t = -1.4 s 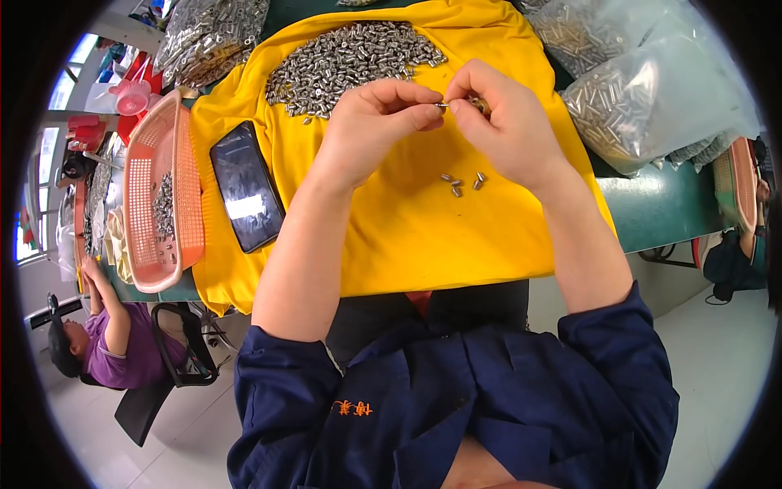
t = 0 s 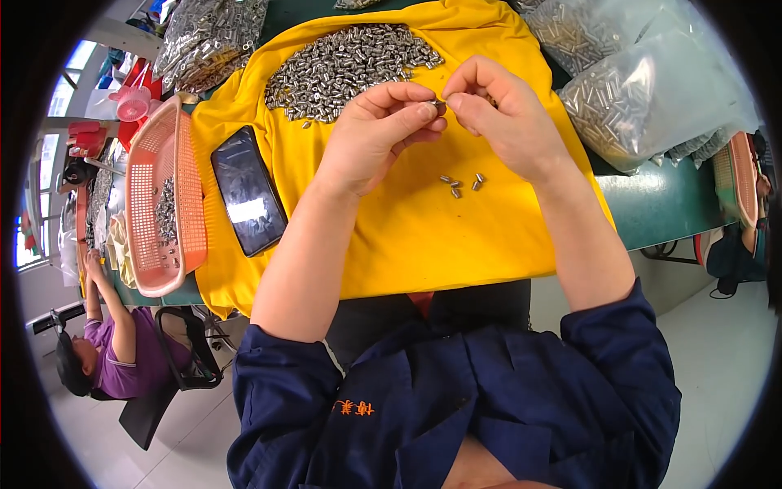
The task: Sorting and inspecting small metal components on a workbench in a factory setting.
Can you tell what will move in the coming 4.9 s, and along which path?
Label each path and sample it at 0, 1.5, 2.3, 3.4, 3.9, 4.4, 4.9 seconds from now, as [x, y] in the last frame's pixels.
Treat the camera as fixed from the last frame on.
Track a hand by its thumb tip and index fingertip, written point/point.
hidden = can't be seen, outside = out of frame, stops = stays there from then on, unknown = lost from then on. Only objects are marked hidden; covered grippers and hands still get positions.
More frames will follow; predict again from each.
small brass-handled gauge pin: [466, 101] [480, 76] [464, 99] [465, 98] [463, 101] [478, 75] [483, 74]
small silver metal cap: [440, 108] [463, 199] stops
small silver metal cap: hidden hidden [439, 106] [419, 94] [439, 107] [468, 154] [491, 198]
left hand: [422, 107]/[428, 94] [393, 78]/[398, 71] [424, 103]/[432, 94] [413, 98]/[422, 89] [423, 105]/[428, 96] [426, 110]/[430, 103] [388, 109]/[389, 98]
right hand: [454, 99]/[454, 100] [473, 77]/[471, 77] [456, 98]/[454, 98] [455, 95]/[457, 92] [454, 103]/[454, 99] [470, 81]/[466, 81] [475, 70]/[472, 69]

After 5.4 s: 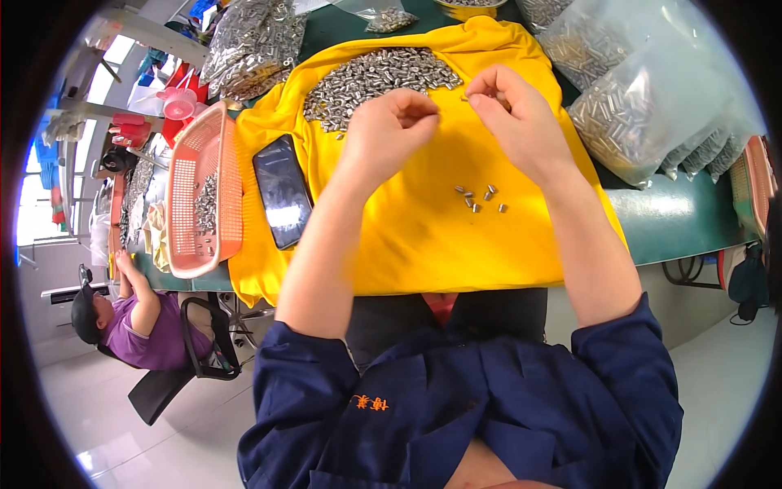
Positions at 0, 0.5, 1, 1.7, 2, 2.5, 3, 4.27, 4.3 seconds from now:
small brass-handled gauge pin: [483, 100] [472, 115] [467, 124] [472, 112] [470, 114] [471, 107] [488, 91] [468, 122] [468, 122]
small silver metal cap: hidden [450, 119] [447, 127] [436, 112] [446, 119] [466, 150] [482, 178] stops
left hand: [428, 117]/[429, 112] [440, 122]/[445, 112] [440, 126]/[442, 119] [422, 112]/[428, 100] [433, 118]/[438, 111] [435, 119]/[437, 112] [426, 111]/[434, 104] [438, 128]/[442, 117] [438, 128]/[441, 118]
right hand: [473, 98]/[473, 97] [461, 114]/[464, 116] [458, 122]/[459, 112] [462, 109]/[463, 107] [458, 114]/[459, 115] [468, 104]/[467, 105] [481, 85]/[479, 89] [459, 121]/[461, 119] [460, 123]/[461, 118]

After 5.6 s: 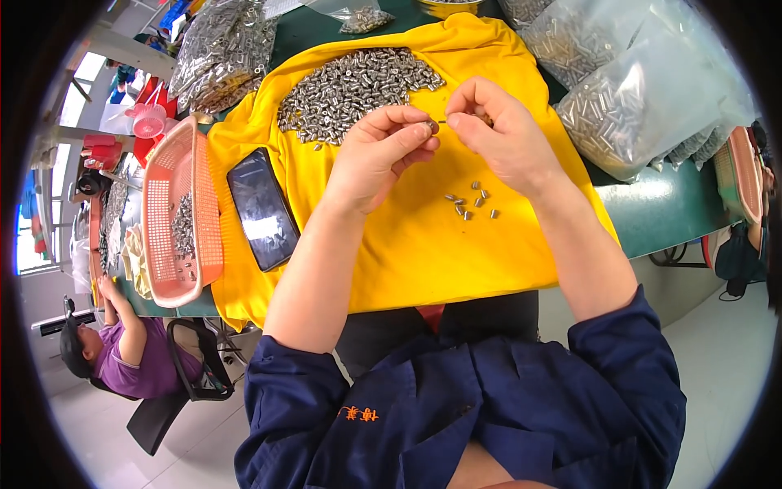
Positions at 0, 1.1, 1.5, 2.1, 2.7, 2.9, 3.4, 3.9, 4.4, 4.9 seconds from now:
small brass-handled gauge pin: [464, 121] [490, 87] [480, 92] [463, 122] [462, 128] [458, 127] [468, 109] [461, 117] [462, 123] [465, 123]
small silver metal cap: [433, 127] [478, 177] [492, 193] stops
left hand: [416, 126]/[421, 116] [461, 185]/[474, 169] [403, 116]/[396, 109] [427, 133]/[427, 118] [431, 132]/[434, 123] [430, 131]/[430, 123] [425, 136]/[429, 124] [411, 119]/[418, 104] [425, 127]/[432, 116] [440, 129]/[443, 119]
right hand: [454, 118]/[457, 119] [484, 85]/[481, 85] [472, 88]/[470, 89] [457, 122]/[453, 119] [453, 129]/[455, 121] [451, 123]/[452, 124] [460, 106]/[458, 108] [451, 116]/[452, 117] [451, 122]/[453, 118] [459, 125]/[463, 123]

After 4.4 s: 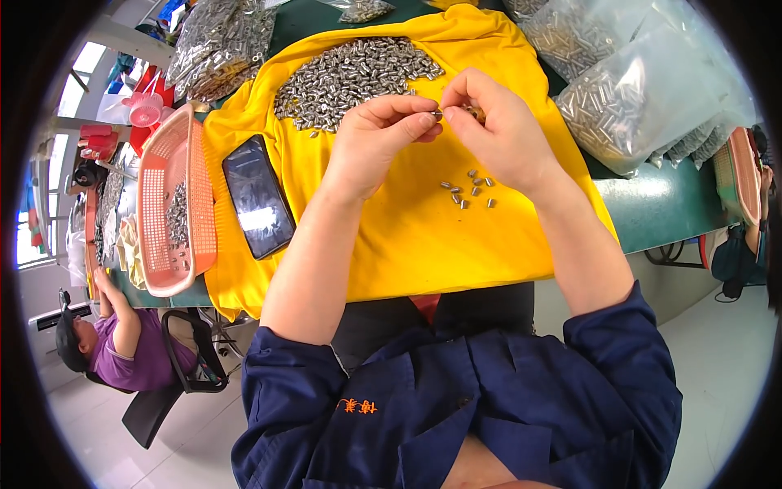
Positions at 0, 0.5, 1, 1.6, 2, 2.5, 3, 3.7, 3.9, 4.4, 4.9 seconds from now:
small brass-handled gauge pin: [461, 112] [464, 113] [459, 113] [469, 91] [478, 75] [479, 70] [481, 64] [466, 88] [459, 98] [462, 109] [456, 112]
small silver metal cap: [436, 115] [447, 115] [442, 118] hidden hidden hidden [487, 188] stops
left hand: [423, 116]/[430, 105] [438, 119]/[442, 109] [435, 120]/[439, 112] [421, 112]/[424, 107] [471, 184]/[477, 180] [451, 158]/[455, 149] [405, 88]/[404, 87] [427, 106]/[431, 96] [424, 109]/[428, 96] [430, 119]/[432, 104] [428, 118]/[430, 107]
right hand: [449, 111]/[451, 107] [457, 115]/[462, 113] [454, 115]/[458, 112] [463, 90]/[466, 89] [472, 75]/[472, 74] [473, 73]/[473, 77] [475, 65]/[473, 65] [460, 85]/[458, 85] [454, 96]/[450, 96] [450, 107]/[449, 107] [448, 114]/[451, 108]

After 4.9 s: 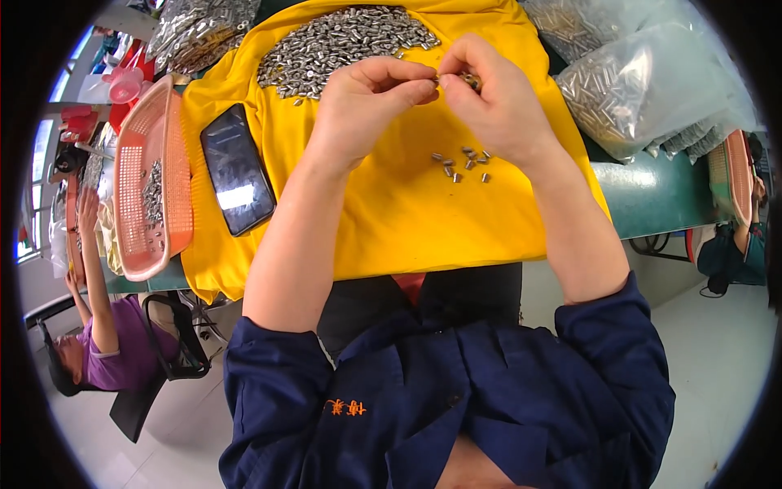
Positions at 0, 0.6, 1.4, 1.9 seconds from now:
small brass-handled gauge pin: [459, 79] [479, 60] [470, 70] [467, 81]
right hand: [451, 80]/[453, 75] [478, 59]/[478, 58] [469, 65]/[467, 63] [454, 81]/[457, 75]

